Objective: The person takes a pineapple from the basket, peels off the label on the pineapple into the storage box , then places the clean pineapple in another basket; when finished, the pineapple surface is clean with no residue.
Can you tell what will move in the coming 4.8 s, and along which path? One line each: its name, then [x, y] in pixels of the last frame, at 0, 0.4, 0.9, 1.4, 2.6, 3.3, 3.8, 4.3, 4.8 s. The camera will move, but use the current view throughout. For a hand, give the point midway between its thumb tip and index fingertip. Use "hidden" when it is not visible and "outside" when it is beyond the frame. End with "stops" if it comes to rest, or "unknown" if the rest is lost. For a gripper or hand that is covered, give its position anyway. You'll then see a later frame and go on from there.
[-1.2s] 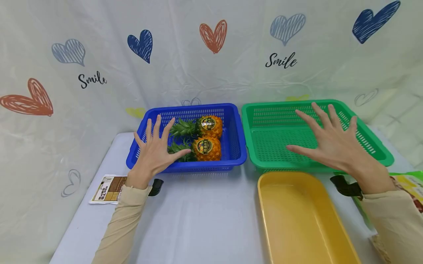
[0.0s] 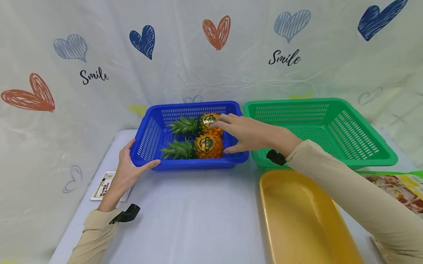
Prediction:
small pineapple with green crown: [200, 147] [200, 147] [198, 147] [198, 147] [200, 146] [205, 130] [210, 170] [219, 198] [222, 199]
round black and gold sticker label: [206, 144] [206, 144] [206, 144] [206, 144] [208, 142] [217, 127] [228, 168] [235, 195] [235, 197]
right hand: [223, 141] [215, 143] [211, 146] [209, 146] [212, 145] [221, 132] [229, 168] [237, 196] [239, 196]

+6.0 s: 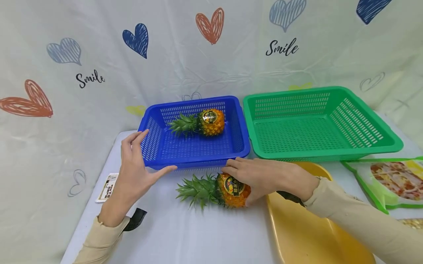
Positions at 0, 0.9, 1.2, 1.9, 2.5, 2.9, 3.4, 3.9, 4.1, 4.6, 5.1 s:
round black and gold sticker label: [233, 186] [233, 186] [233, 186] [234, 180] [234, 181] [234, 182] [235, 186] [246, 191] [251, 194] [285, 189] [287, 198]
left hand: [167, 148] [220, 190] stops
right hand: [238, 186] [240, 187] [240, 182] [235, 182] [236, 186] [236, 187] [235, 189] [247, 193] [260, 195] [292, 191] [292, 203]

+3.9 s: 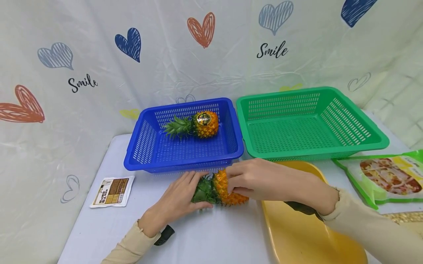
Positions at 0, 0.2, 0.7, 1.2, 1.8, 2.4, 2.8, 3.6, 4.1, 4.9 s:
round black and gold sticker label: [239, 191] [244, 193] [277, 187] [280, 197] [279, 209] [279, 213] stops
right hand: [240, 193] [253, 194] [285, 189] [285, 201] [284, 207] [284, 213] [283, 214] [282, 205] [277, 197] [240, 188]

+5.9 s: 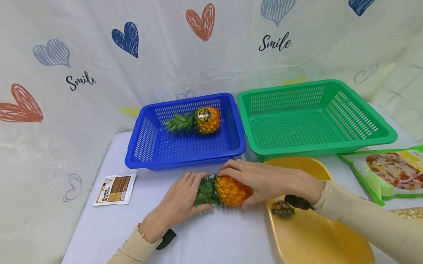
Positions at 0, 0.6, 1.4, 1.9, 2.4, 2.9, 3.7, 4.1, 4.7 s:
small pineapple with green crown: [221, 191] [221, 190] [227, 186] [296, 141] [333, 113] [332, 106] [325, 118] [320, 123] [320, 129]
left hand: [217, 191] [217, 191] [205, 188] [208, 159] [267, 167] [271, 147] [269, 138] [269, 138] unknown
right hand: [235, 191] [234, 193] [242, 191] [313, 147] [349, 118] [345, 115] [340, 121] [337, 125] [335, 130]

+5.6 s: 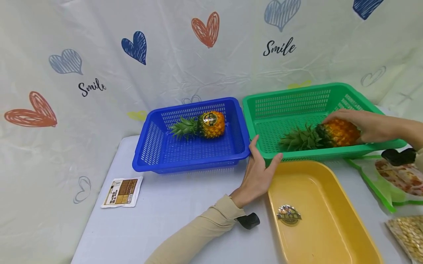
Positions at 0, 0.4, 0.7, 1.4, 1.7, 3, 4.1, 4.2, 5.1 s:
right hand: [347, 131] [344, 134] [342, 133] [313, 121] [287, 125] [214, 118] [216, 121] [216, 121] [213, 124]

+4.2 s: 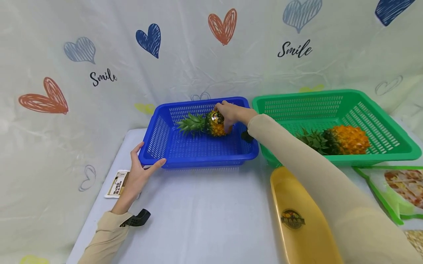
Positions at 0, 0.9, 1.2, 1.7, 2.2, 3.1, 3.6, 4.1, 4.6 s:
small pineapple with green crown: [210, 124] [210, 125] [209, 125] [209, 125] [206, 118] [217, 175] [226, 197] [229, 198] [230, 193]
right hand: [225, 120] [222, 123] [221, 123] [220, 123] [219, 117] [237, 175] [244, 197] [245, 200] [246, 193]

